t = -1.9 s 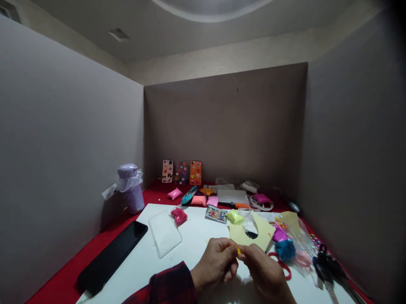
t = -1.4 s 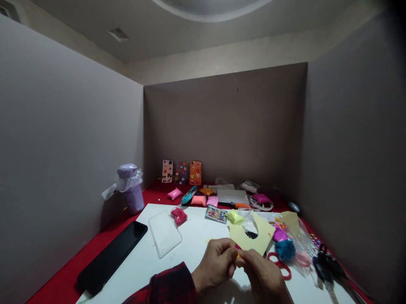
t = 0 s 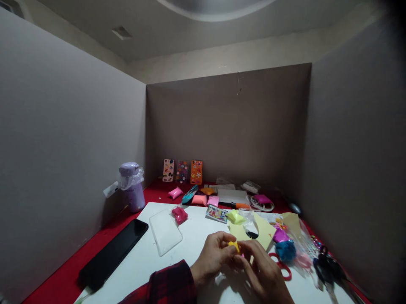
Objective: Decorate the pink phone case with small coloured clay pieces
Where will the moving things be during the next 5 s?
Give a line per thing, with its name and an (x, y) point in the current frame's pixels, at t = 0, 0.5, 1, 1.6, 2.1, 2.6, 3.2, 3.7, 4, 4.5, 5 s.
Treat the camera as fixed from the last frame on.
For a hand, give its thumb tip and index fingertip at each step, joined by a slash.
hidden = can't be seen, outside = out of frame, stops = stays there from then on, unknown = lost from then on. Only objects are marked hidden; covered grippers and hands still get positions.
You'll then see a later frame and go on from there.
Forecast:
yellow clay lump: (235, 246) (237, 245) (238, 243) (245, 256) (249, 258) (246, 256) (244, 248) (244, 251) (242, 251) (241, 257) (243, 254)
left hand: (243, 245)/(237, 240) (241, 244)/(239, 237) (239, 239)/(236, 250) (244, 248)/(237, 269) (244, 249)/(241, 274) (244, 249)/(242, 268) (235, 237)/(242, 261) (239, 240)/(239, 256) (241, 244)/(238, 258) (244, 247)/(239, 265) (242, 247)/(243, 260)
right hand: (242, 255)/(238, 249) (244, 252)/(240, 253) (245, 252)/(240, 246) (242, 263)/(243, 272) (246, 264)/(242, 281) (248, 267)/(245, 283) (247, 259)/(239, 245) (245, 255)/(241, 244) (242, 256)/(244, 266) (245, 256)/(246, 274) (249, 253)/(249, 270)

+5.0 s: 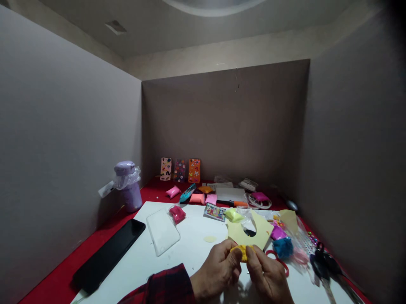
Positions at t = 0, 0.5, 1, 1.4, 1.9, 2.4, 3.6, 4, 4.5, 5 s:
yellow clay lump: (242, 253) (240, 250) (235, 250) (231, 249) (234, 244) (239, 252) (236, 245) (239, 244) (237, 247) (236, 248)
left hand: (240, 246)/(241, 259) (238, 240)/(231, 255) (237, 242)/(232, 255) (245, 252)/(236, 255) (238, 244)/(235, 255) (244, 252)/(238, 266) (236, 244)/(239, 246) (235, 252)/(244, 249) (240, 251)/(243, 249) (237, 250)/(239, 259)
right hand: (247, 252)/(248, 269) (244, 252)/(241, 253) (242, 258)/(233, 254) (242, 257)/(234, 253) (240, 250)/(240, 255) (239, 258)/(237, 270) (243, 252)/(240, 264) (241, 250)/(241, 272) (244, 251)/(247, 271) (243, 254)/(239, 256)

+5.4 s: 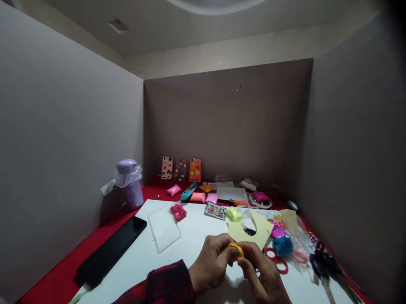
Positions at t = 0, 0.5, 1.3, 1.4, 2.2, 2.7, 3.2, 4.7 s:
yellow clay lump: (237, 248) (238, 241) (241, 246) (241, 245) (239, 248) (243, 248) (241, 245) (258, 231)
left hand: (241, 250)/(238, 261) (237, 235)/(236, 240) (239, 236)/(233, 237) (239, 236)/(233, 236) (239, 245)/(237, 256) (243, 242)/(237, 257) (238, 236)/(238, 250) (169, 203)/(166, 198)
right hand: (242, 257)/(236, 250) (245, 252)/(240, 243) (241, 249)/(238, 244) (240, 249)/(238, 252) (242, 252)/(240, 260) (245, 247)/(246, 260) (249, 240)/(245, 247) (267, 233)/(259, 226)

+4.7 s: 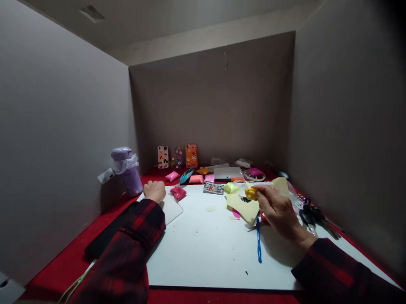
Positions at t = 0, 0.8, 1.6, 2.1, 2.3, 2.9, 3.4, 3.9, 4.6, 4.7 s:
yellow clay lump: (251, 193) (250, 195) (237, 212) (240, 216) (242, 218) (245, 223) stops
clear phone case: (170, 209) (183, 193) (193, 208) (188, 210) (188, 211) (189, 211) (190, 211) (190, 211) (192, 212) (193, 211)
flat pink clay petal: (236, 215) (236, 215) (236, 215) (236, 215) (236, 215) (236, 215) (236, 215) (228, 207) (228, 210) (229, 211)
left hand: (167, 186)/(164, 182) (170, 166)/(175, 164) (192, 187)/(199, 186) (188, 186)/(194, 187) (188, 187)/(193, 188) (188, 186)/(193, 188) (189, 186)/(194, 187) (188, 187)/(193, 188) (191, 190)/(197, 191) (194, 195)/(200, 195)
right hand: (259, 193)/(252, 189) (258, 193)/(251, 190) (234, 203)/(229, 198) (208, 207)/(209, 202) (207, 212)/(208, 208) (232, 208)/(233, 206) (235, 212)/(237, 208) (228, 206)/(231, 202) stops

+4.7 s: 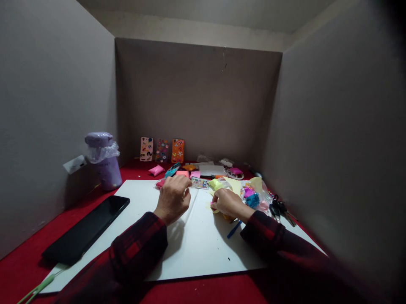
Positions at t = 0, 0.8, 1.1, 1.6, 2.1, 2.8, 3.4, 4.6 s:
clear phone case: (185, 206) (203, 207) stops
flat pink clay petal: (213, 206) (215, 208) (219, 207) (222, 206) (221, 208) (222, 200) (221, 200) (220, 196)
left hand: (186, 190)/(191, 190) (216, 202)/(214, 197) (217, 203)/(215, 199) (222, 206)/(218, 202) (221, 204)/(217, 202) (225, 201)/(221, 207) (221, 193)/(218, 206) (220, 193)/(212, 194)
right hand: (213, 201)/(215, 198) (234, 196)/(228, 198) (234, 198)/(227, 198) (234, 195)/(228, 196) (236, 196)/(230, 195) (229, 199)/(224, 201) (227, 199)/(228, 205) (230, 198)/(228, 192)

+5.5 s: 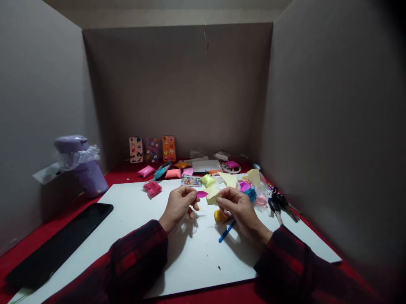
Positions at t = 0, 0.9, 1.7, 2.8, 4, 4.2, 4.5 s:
flat pink clay petal: (202, 194) (186, 183) (172, 182) stops
small pale yellow paper cutout: (213, 200) (214, 199) (210, 199) (205, 209) (207, 207) (206, 210) (205, 211)
left hand: (201, 191)/(197, 195) (181, 178)/(182, 180) (201, 189)/(200, 197) (208, 207)/(201, 216) (207, 206)/(205, 210) (208, 207)/(206, 207) (208, 209)/(205, 210)
right hand: (216, 198)/(221, 200) (217, 197)/(221, 199) (213, 198)/(215, 196) (209, 212)/(206, 211) (207, 209)/(214, 215) stops

